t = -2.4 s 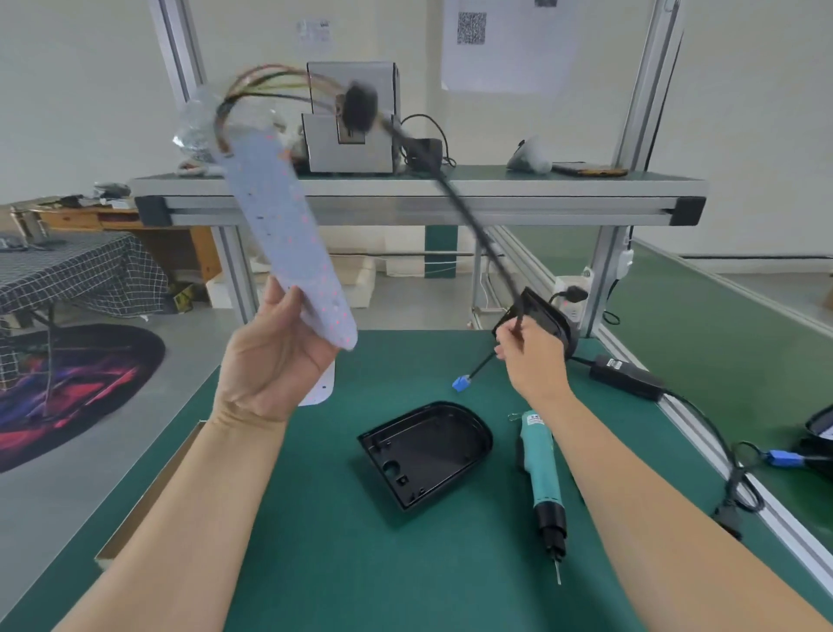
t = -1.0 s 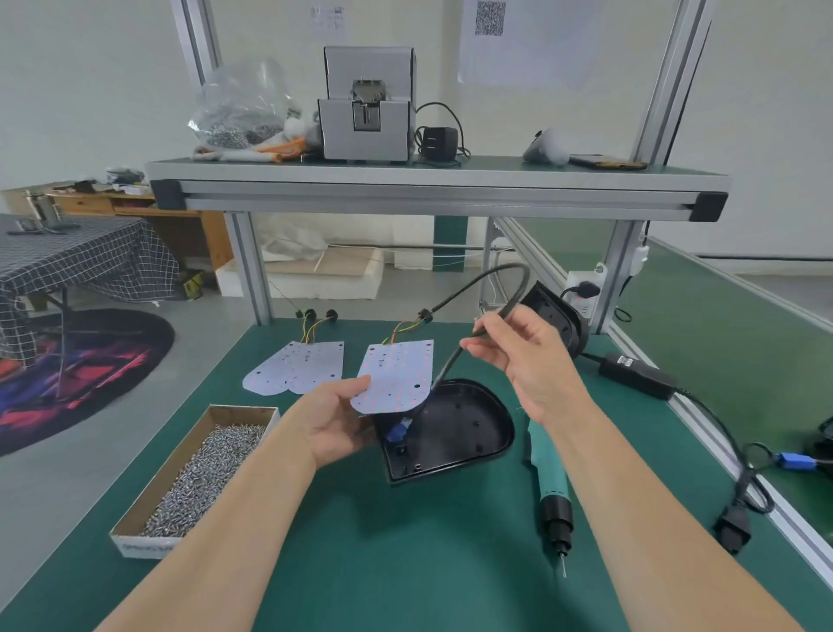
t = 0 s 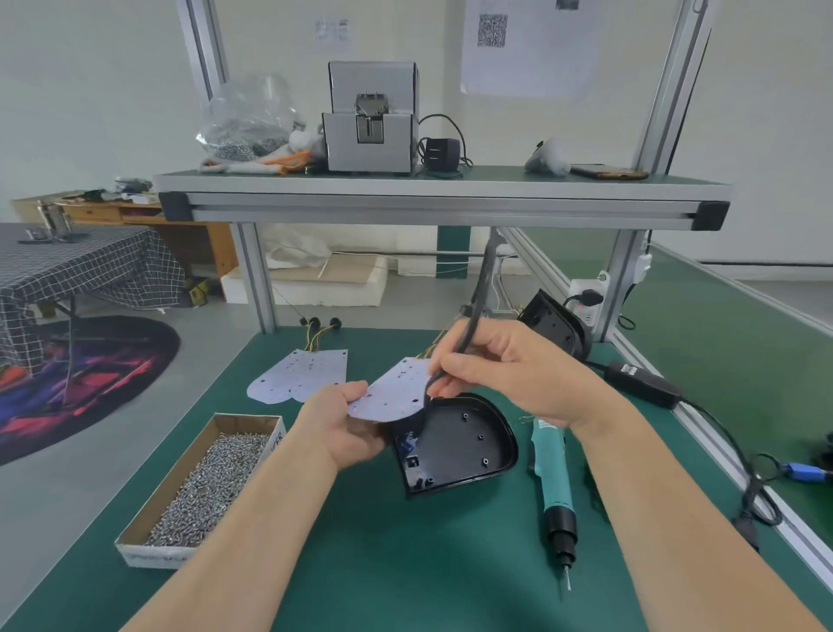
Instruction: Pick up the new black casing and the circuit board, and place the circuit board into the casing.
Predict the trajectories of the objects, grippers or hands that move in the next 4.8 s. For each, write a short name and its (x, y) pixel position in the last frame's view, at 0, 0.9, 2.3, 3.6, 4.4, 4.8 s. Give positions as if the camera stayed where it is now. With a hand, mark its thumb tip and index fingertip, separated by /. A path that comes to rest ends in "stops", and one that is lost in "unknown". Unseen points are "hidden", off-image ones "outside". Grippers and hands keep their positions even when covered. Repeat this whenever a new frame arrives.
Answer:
white LED circuit board with cable: (394, 390) (397, 379) (350, 427) (369, 496) (382, 486) (387, 475)
black plastic casing: (456, 444) (467, 452) (384, 439) (403, 440) (418, 456) (415, 466)
left hand: (369, 392)/(387, 395) (369, 390)/(395, 390) (316, 440)/(350, 420) (365, 448)/(384, 438) (393, 443)/(410, 441) (390, 429)/(407, 428)
right hand: (443, 359)/(438, 368) (442, 418)/(455, 399) (497, 295)/(482, 321) (415, 387)/(414, 348) (434, 405)/(439, 409) (406, 395)/(399, 414)

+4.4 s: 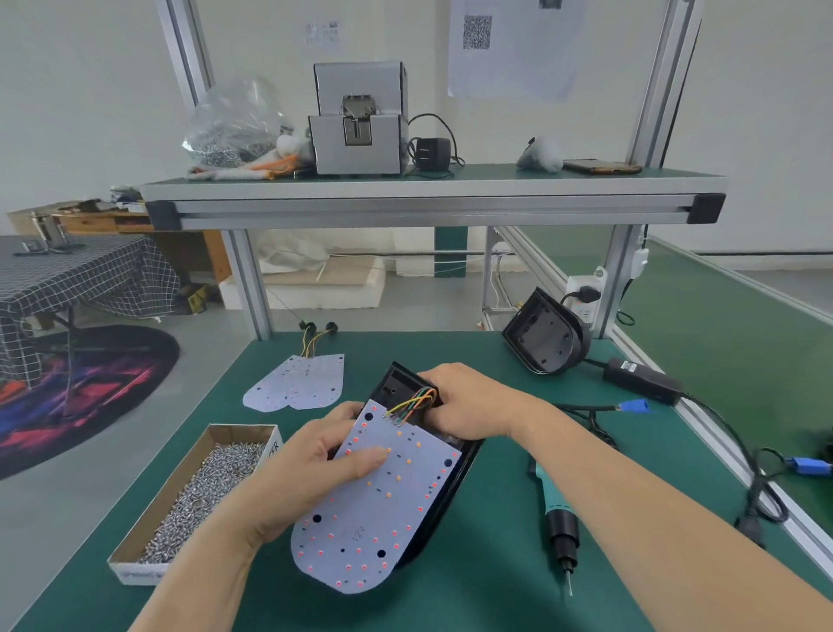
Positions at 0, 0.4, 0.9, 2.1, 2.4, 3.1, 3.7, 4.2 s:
white LED circuit board with cable: (376, 496) (380, 485) (387, 475) (437, 471) (409, 480) (394, 474) (358, 473) hidden
black plastic casing: (410, 466) (405, 478) (395, 477) (437, 473) (410, 480) (394, 478) (360, 487) (376, 483)
left hand: (386, 452)/(404, 448) (382, 439)/(401, 436) (379, 422)/(375, 447) (410, 473)/(413, 421) (389, 416)/(388, 402) (386, 406)/(388, 391) (341, 412)/(359, 385) (335, 395)/(357, 349)
right hand: (430, 410)/(434, 414) (399, 402)/(392, 421) (425, 346)/(438, 404) (445, 392)/(454, 377) (424, 399)/(430, 388) (467, 421)/(418, 393) (435, 435)/(431, 469) (417, 406)/(448, 446)

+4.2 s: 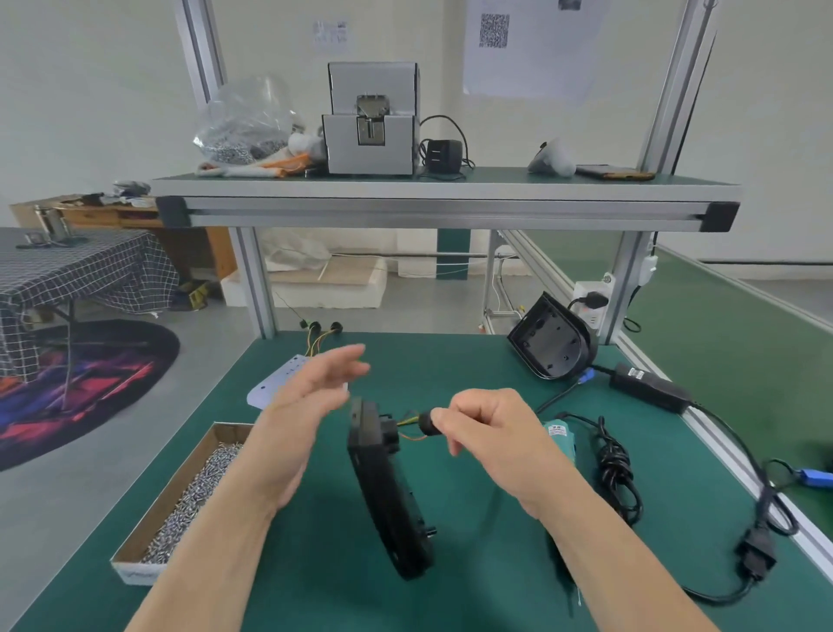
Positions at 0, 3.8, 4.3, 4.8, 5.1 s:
white LED circuit board with cable: hidden hidden hidden (391, 506) (429, 500)
black plastic casing: (388, 487) hidden hidden (400, 495) (429, 502)
right hand: (430, 410)/(461, 451) (458, 413)/(444, 399) (457, 431)/(445, 418) (464, 410)/(457, 380) (442, 419)/(424, 424)

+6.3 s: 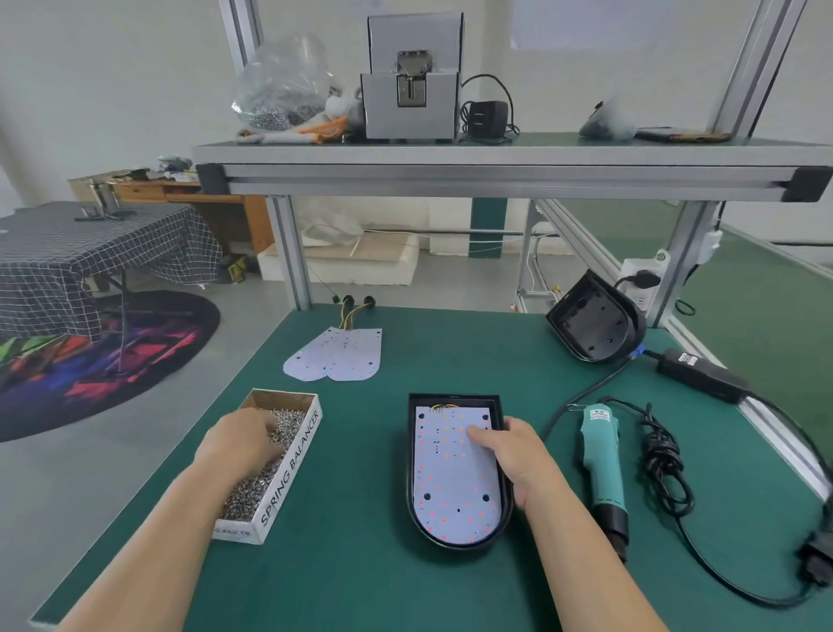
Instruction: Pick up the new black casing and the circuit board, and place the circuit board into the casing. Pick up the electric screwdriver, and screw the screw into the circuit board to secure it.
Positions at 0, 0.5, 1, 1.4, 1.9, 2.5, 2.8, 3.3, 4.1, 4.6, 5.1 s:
teal electric screwdriver: (605, 478) (605, 478) (605, 478) (605, 478) (604, 482) (625, 374) (609, 354) (595, 361) (616, 349) (623, 335) (630, 334)
small silver screw: hidden hidden hidden hidden hidden hidden (485, 436) (479, 437) (490, 421) (480, 412) (485, 414)
left hand: (272, 446)/(275, 436) (247, 438)/(264, 446) (286, 413)/(286, 405) (454, 424)/(457, 424) (464, 439)/(469, 435) (476, 446)/(478, 441) (477, 449)/(480, 443) (477, 448)/(478, 441) (463, 424)/(469, 427) (481, 427)/(480, 415) (484, 415)/(500, 413)
right hand: (468, 435)/(467, 431) (469, 433)/(469, 431) (469, 436)/(469, 432) (467, 438)/(469, 433) (576, 462)/(621, 455) (586, 344)/(590, 331) (570, 324)/(586, 334) (562, 331)/(575, 348) (584, 319)/(592, 339) (584, 304)/(597, 324) (584, 302)/(600, 320)

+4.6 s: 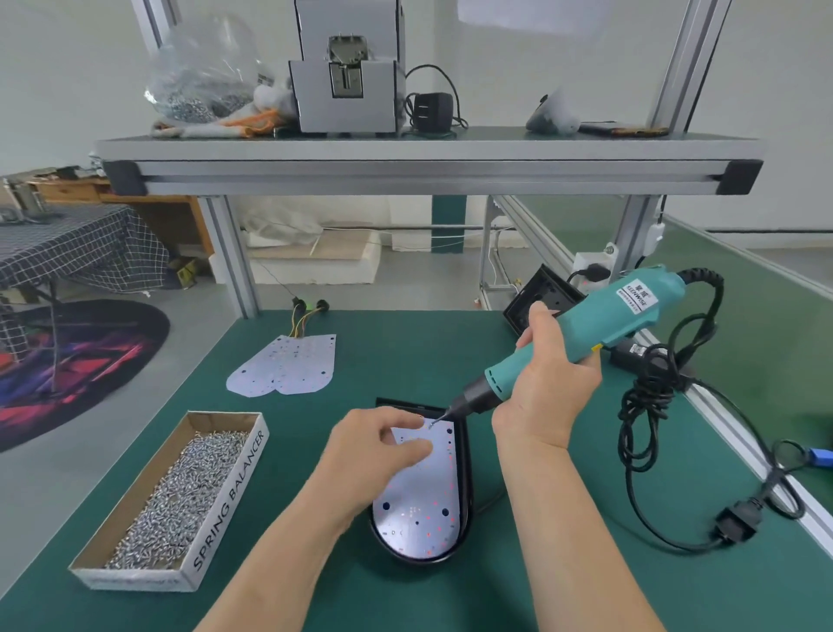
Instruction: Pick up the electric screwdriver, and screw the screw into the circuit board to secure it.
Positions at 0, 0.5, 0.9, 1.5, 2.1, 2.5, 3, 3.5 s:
teal electric screwdriver: (569, 340) (574, 340) (593, 337) (599, 345) (584, 337) (522, 348) (516, 347) (513, 347)
small silver screw: (431, 425) (436, 426) (444, 436) (450, 435) (465, 430) (458, 439) stops
left hand: (434, 439)/(433, 427) (437, 426)/(451, 424) (440, 449)/(450, 446) (446, 447)/(444, 445) (391, 416)/(356, 449) (419, 451)/(393, 459) stops
right hand: (532, 305)/(546, 326) (532, 303)/(548, 323) (548, 295)/(566, 313) (547, 303)/(566, 324) (541, 306)/(555, 325) (491, 326)/(500, 342) (484, 332)/(490, 348) (480, 335)/(491, 359)

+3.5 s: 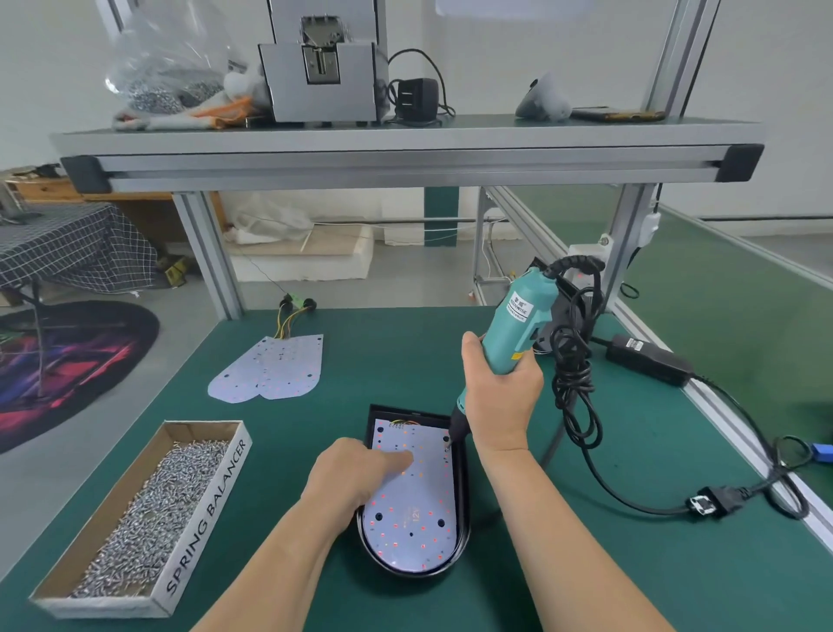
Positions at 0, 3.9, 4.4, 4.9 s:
teal electric screwdriver: (504, 349) hidden hidden (619, 411)
small silver screw: hidden (459, 511) (455, 516) (439, 514)
left hand: (408, 457)/(380, 472) (463, 542)/(472, 525) (456, 539)/(463, 524) (360, 456)/(355, 464)

